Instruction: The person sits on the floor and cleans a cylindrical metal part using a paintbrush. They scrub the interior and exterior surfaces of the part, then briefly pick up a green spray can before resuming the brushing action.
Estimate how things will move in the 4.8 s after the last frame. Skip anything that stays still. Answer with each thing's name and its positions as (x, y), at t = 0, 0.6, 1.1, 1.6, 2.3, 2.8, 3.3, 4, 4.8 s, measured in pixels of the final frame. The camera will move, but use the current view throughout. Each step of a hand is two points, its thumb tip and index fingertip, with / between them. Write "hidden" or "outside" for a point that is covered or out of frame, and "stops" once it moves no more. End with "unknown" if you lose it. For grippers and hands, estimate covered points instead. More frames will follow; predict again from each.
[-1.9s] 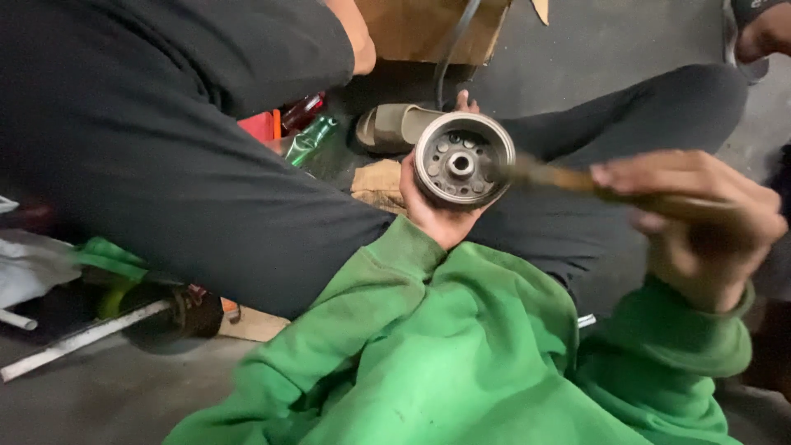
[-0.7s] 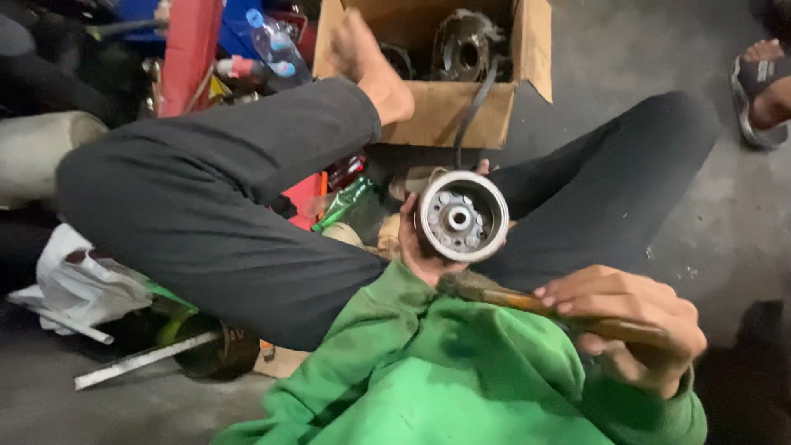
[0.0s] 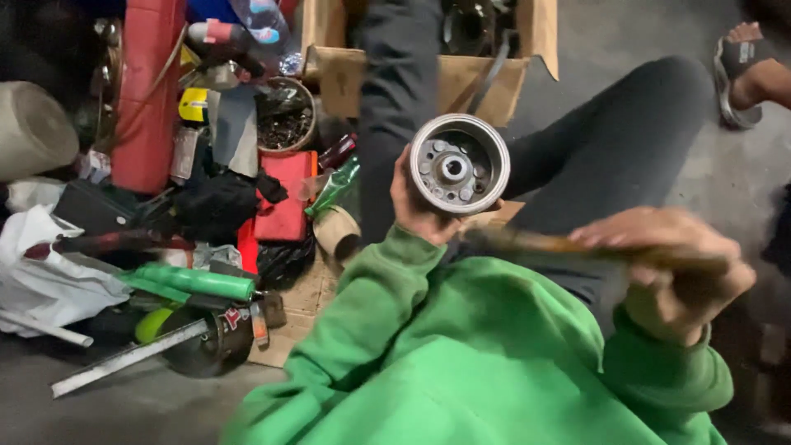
cylindrical metal flywheel rotor: (457, 166) (432, 161) (411, 173) (396, 186) (432, 185) (437, 175) (443, 177) (445, 175) (450, 180)
wooden-handled paintbrush: (593, 251) (548, 180) (481, 229) (525, 216) (571, 206) (539, 224) (548, 211) (550, 203) (574, 196)
left hand: (411, 150)/(446, 139) (386, 147)/(424, 136) (373, 159)/(416, 138) (358, 204)/(386, 156) (432, 226)/(401, 161) (394, 159)/(415, 150) (401, 159)/(427, 155) (404, 157)/(431, 152) (409, 161)/(437, 154)
right hand: (637, 267)/(612, 246) (578, 214)/(579, 212) (514, 234)/(512, 224) (583, 209)/(547, 203) (599, 212)/(577, 207) (604, 213)/(580, 208) (594, 205)/(575, 199) (600, 200)/(581, 193) (606, 193)/(592, 189)

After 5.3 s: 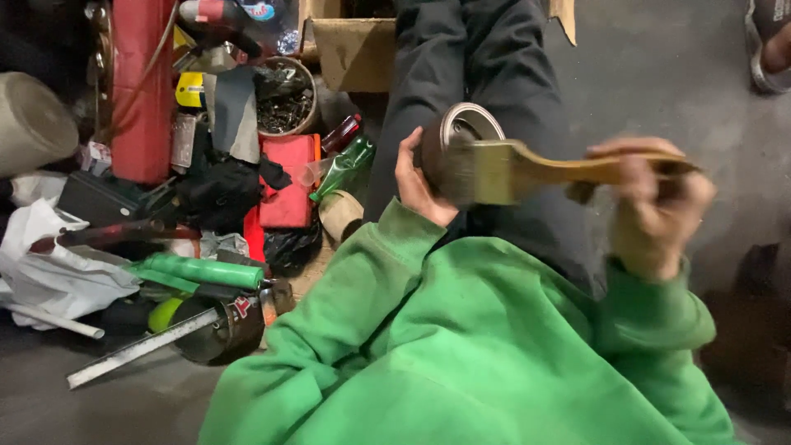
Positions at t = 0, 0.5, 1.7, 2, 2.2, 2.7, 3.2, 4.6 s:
wooden-handled paintbrush: (562, 172) (560, 71) (566, 85) (570, 81) (551, 122) (587, 170) (610, 141) (564, 175)
right hand: (633, 146)/(599, 148) (585, 74)/(576, 72) (598, 75)/(583, 73) (597, 77)/(590, 77) (580, 149)/(567, 126) (613, 188)/(595, 158) (664, 149)/(631, 131) (610, 159)/(591, 158)

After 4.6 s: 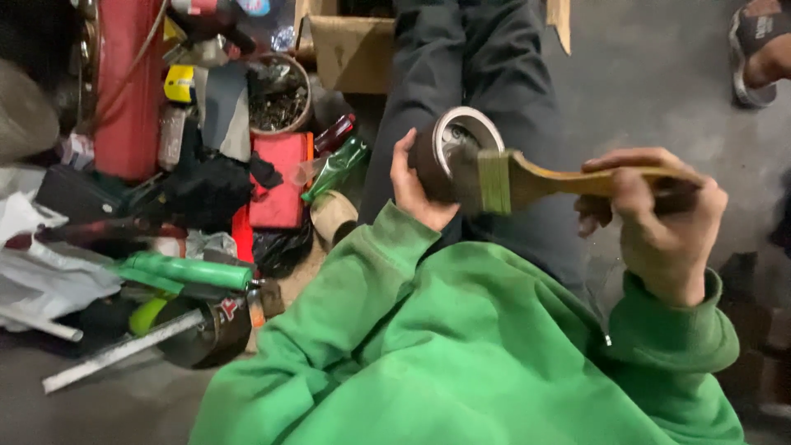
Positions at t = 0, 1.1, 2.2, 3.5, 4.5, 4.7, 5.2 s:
cylindrical metal flywheel rotor: (459, 155) (451, 152) (482, 174) (462, 153) stops
wooden-handled paintbrush: (569, 183) (572, 193) (585, 217) (528, 147) (540, 82) (505, 153) (509, 162)
left hand: (414, 129)/(452, 126) (410, 140)/(426, 127) (438, 142)/(461, 145) (428, 116)/(475, 128) (423, 121)/(471, 127) (423, 122)/(471, 128) (411, 135)/(468, 140)
right hand: (616, 169)/(595, 167) (620, 172)/(592, 180) (642, 204)/(607, 200) (584, 126)/(560, 123) (549, 108)/(553, 82) (540, 176)/(529, 152) (528, 207)/(517, 169)

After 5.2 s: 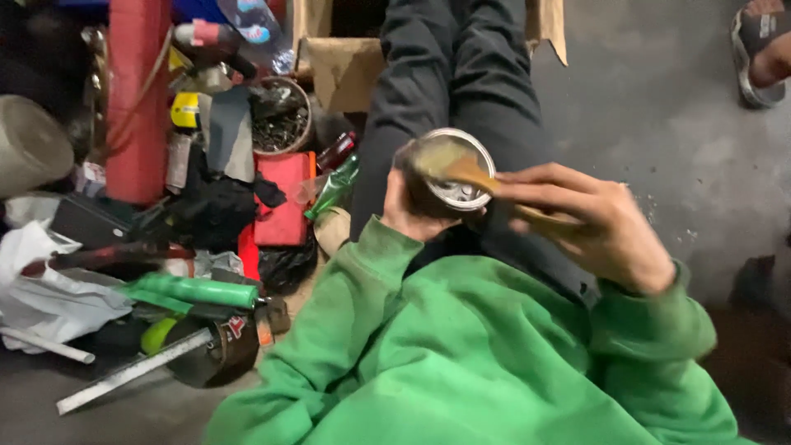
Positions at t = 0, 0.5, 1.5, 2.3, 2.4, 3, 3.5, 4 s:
wooden-handled paintbrush: (492, 185) (499, 191) (531, 155) (556, 208) (565, 232) (576, 209) (513, 180) (475, 175)
left hand: (402, 158)/(460, 160) (402, 153)/(462, 157) (415, 143)/(461, 149) (414, 143)/(462, 150) (414, 145)/(455, 149) (415, 144)/(452, 151) (413, 144)/(458, 154) (406, 152)/(463, 156)
right hand: (514, 230)/(500, 193) (528, 239)/(511, 199) (557, 179)/(549, 150) (571, 229)/(562, 201) (593, 243)/(580, 221) (620, 205)/(600, 201) (556, 187)/(547, 171) (493, 212)/(488, 182)

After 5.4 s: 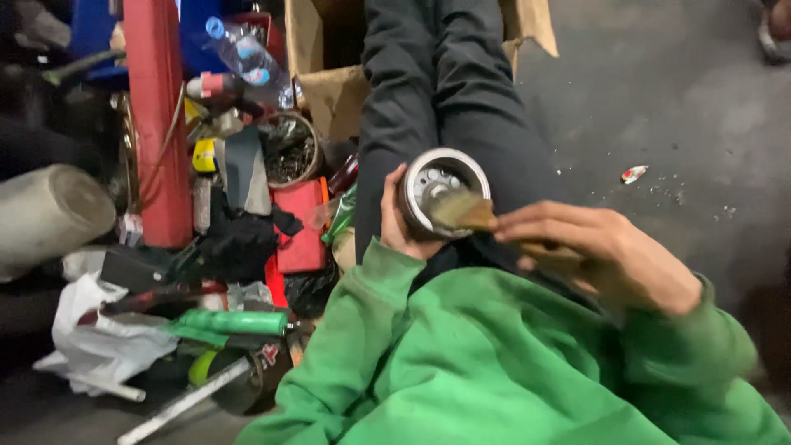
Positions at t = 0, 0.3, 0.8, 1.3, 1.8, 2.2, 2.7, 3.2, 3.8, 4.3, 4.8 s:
wooden-handled paintbrush: (501, 226) (503, 194) (493, 215) (483, 193) (514, 199) (509, 192) (527, 190) (527, 184) (487, 209) (513, 202) (482, 246)
left hand: (403, 166)/(441, 166) (407, 167)/(452, 153) (410, 167)/(452, 156) (405, 162)/(443, 163) (406, 171)/(448, 155) (404, 161)/(437, 166) (412, 165)/(442, 171) (410, 165)/(441, 164) (402, 168)/(437, 162) (404, 169)/(435, 169) (400, 171)/(432, 166)
right hand: (522, 268)/(499, 235) (526, 214)/(517, 193) (517, 244)/(502, 235) (506, 226)/(493, 208) (532, 182)/(534, 190) (525, 165)/(521, 180) (547, 195)/(558, 140) (557, 210)/(580, 134) (500, 233)/(490, 210) (532, 241)/(523, 211) (511, 257)/(497, 259)

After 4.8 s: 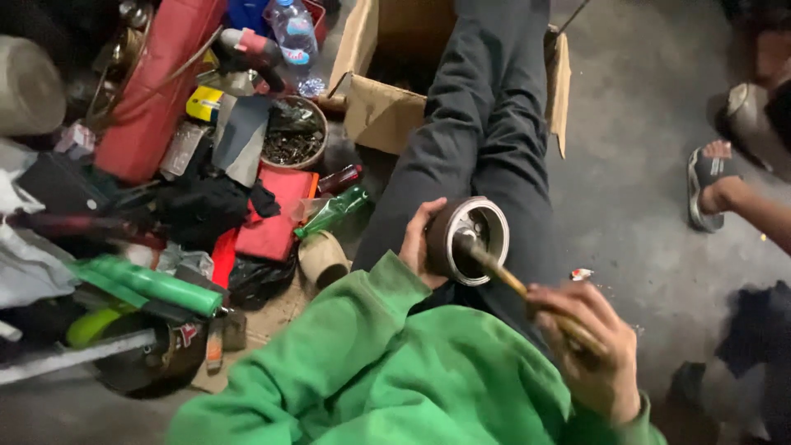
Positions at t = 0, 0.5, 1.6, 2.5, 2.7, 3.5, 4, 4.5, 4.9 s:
cylindrical metal flywheel rotor: (468, 241) (466, 239) (470, 233) (471, 236) (469, 234) (461, 243) (455, 232) (446, 226) (456, 226)
wooden-handled paintbrush: (525, 292) (523, 297) (578, 223) (569, 233) (565, 219) (552, 233) (565, 231) (545, 231) (529, 252)
left hand: (442, 198)/(471, 205) (444, 195)/(467, 205) (449, 195)/(479, 206) (449, 195)/(472, 207) (444, 195)/(472, 205) (432, 202)/(463, 208) (426, 199)/(464, 198) (417, 192)/(455, 196) (420, 193)/(463, 198)
right hand: (553, 309)/(536, 307) (540, 324)/(534, 314) (607, 216)/(595, 218) (603, 230)/(585, 229) (587, 216)/(578, 215) (571, 244)/(566, 239) (577, 235)/(569, 231) (555, 237)/(548, 229) (537, 260)/(534, 262)

